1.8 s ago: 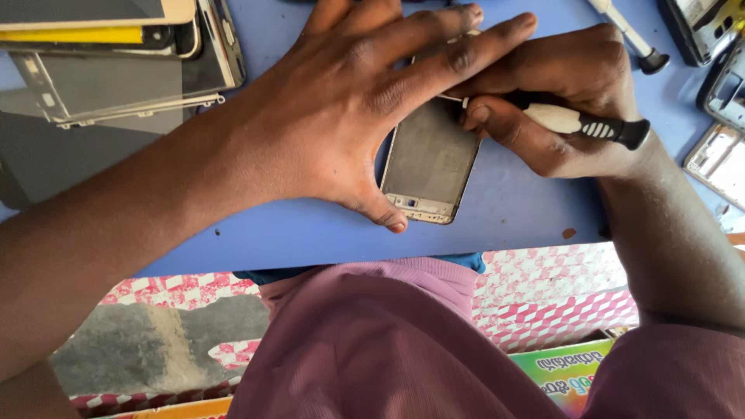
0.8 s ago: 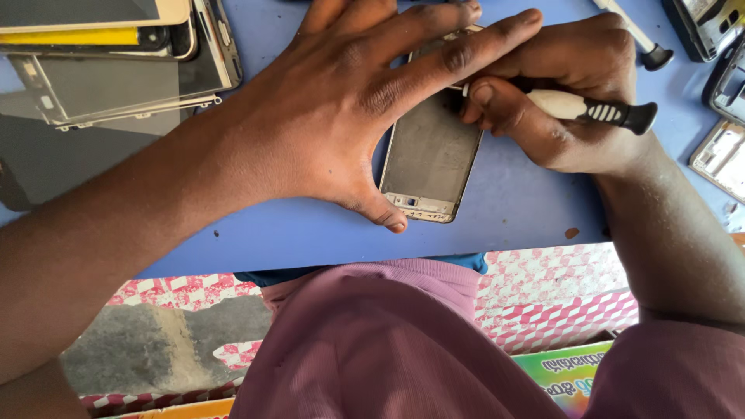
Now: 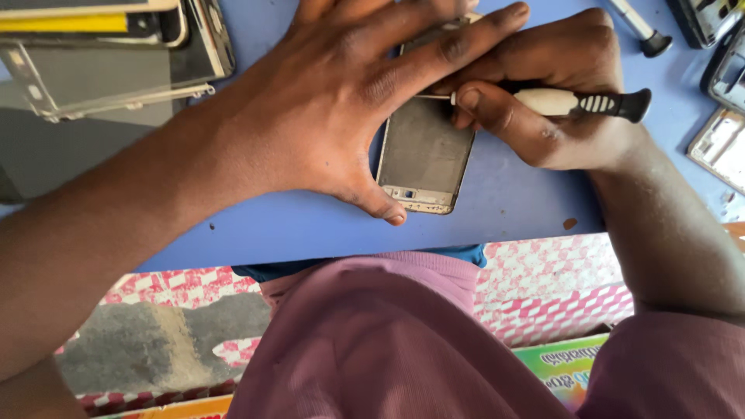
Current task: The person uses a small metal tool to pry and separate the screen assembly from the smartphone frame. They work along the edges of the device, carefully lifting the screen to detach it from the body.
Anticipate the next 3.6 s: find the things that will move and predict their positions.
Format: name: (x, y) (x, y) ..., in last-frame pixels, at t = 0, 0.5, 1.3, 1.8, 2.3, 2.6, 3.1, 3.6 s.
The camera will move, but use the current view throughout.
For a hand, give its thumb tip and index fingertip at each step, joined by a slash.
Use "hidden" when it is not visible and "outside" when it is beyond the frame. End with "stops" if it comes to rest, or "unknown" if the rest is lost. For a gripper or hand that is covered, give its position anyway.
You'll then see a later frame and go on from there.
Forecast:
black and white precision screwdriver: (536, 101) (542, 91) (534, 106) (544, 93) (540, 99) (540, 97) (526, 116) (538, 64)
gold smartphone frame with grey panel: (432, 119) (432, 119) (430, 117) (430, 115) (429, 117) (430, 115) (428, 114) (428, 102)
left hand: (394, 224)/(510, 17) (394, 223)/(510, 15) (386, 227)/(484, 24) (389, 227)/(486, 16) (389, 230)/(481, 23) (386, 227)/(482, 20) (392, 225)/(505, 3) (395, 168)/outside
right hand: (472, 88)/(458, 87) (476, 65)/(476, 87) (460, 98)/(457, 84) (475, 73)/(474, 96) (467, 80)/(467, 101) (475, 78)/(473, 97) (461, 120)/(452, 114) (486, 47)/(461, 57)

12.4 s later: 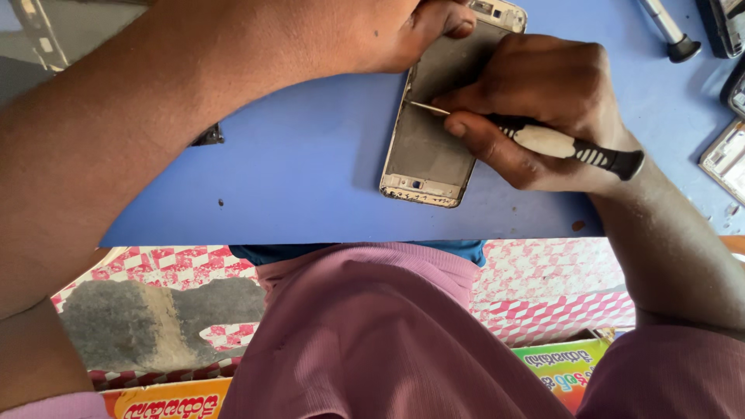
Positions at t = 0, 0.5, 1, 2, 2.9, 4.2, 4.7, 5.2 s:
black and white precision screwdriver: (526, 135) (536, 111) (569, 91) (622, 16) (524, 105) (524, 149) (536, 142) (517, 141)
gold smartphone frame with grey panel: hidden hidden (451, 102) (439, 87) (445, 109) (456, 111) (458, 109) (454, 104)
right hand: (460, 125)/(457, 109) (470, 86)/(467, 85) (512, 64)/(491, 70) outside/(546, 1) (462, 111)/(465, 87) (452, 139)/(459, 126) (448, 151)/(454, 136) (463, 127)/(457, 97)

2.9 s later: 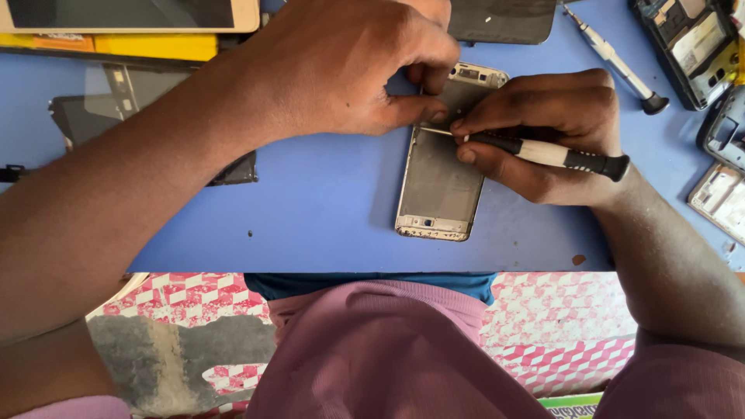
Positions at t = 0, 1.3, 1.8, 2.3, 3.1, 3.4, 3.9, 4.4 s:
black and white precision screwdriver: (525, 149) (527, 189) (538, 183) (520, 182) (529, 166) (526, 161) (529, 159) (547, 160)
left hand: (430, 115)/(415, 93) (443, 105)/(432, 81) (442, 97)/(436, 71) (440, 109)/(421, 77) (442, 119)/(406, 79) (443, 114)/(406, 76) (434, 118)/(397, 82) (445, 113)/(415, 79)
right hand: (467, 154)/(469, 133) (458, 180)/(464, 168) (454, 191)/(459, 177) (468, 169)/(461, 142) (462, 157)/(463, 139) (459, 157)/(460, 139) (461, 156)/(466, 143) (466, 156)/(466, 153)

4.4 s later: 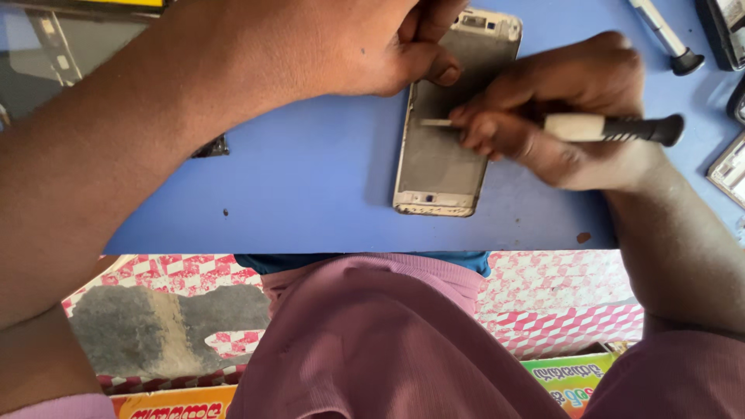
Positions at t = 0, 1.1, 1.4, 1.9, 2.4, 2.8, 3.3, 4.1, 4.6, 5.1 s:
black and white precision screwdriver: (553, 127) (538, 132) (539, 128) (540, 121) (534, 138) (539, 130) (533, 145) (539, 148) (548, 137) (549, 137)
left hand: (446, 75)/(414, 36) (439, 77)/(407, 38) (443, 73)/(412, 36) (442, 76)/(409, 38) (448, 73)/(419, 39) (447, 72)/(413, 38) (443, 76)/(404, 42) (456, 62)/(428, 47) unknown
right hand: (468, 122)/(468, 119) (462, 126)/(467, 115) (463, 120)/(467, 115) (466, 105)/(467, 103) (457, 133)/(463, 122) (464, 115)/(466, 106) (458, 141)/(457, 112) (458, 129)/(458, 111) (460, 118)/(463, 112) (456, 124)/(457, 115)

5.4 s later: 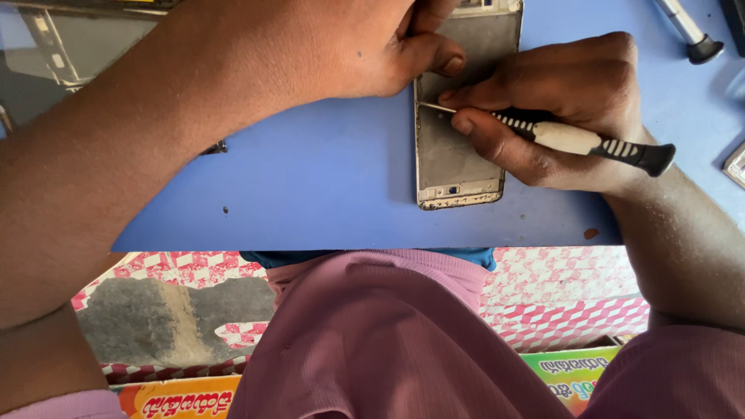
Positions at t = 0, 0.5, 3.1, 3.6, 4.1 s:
black and white precision screwdriver: (546, 133) (545, 131) (546, 156) (545, 140) (543, 139)
right hand: (463, 119)/(465, 102) (459, 117)/(465, 106) (463, 143)/(459, 128) (456, 126)/(459, 111) (458, 133)/(457, 119)

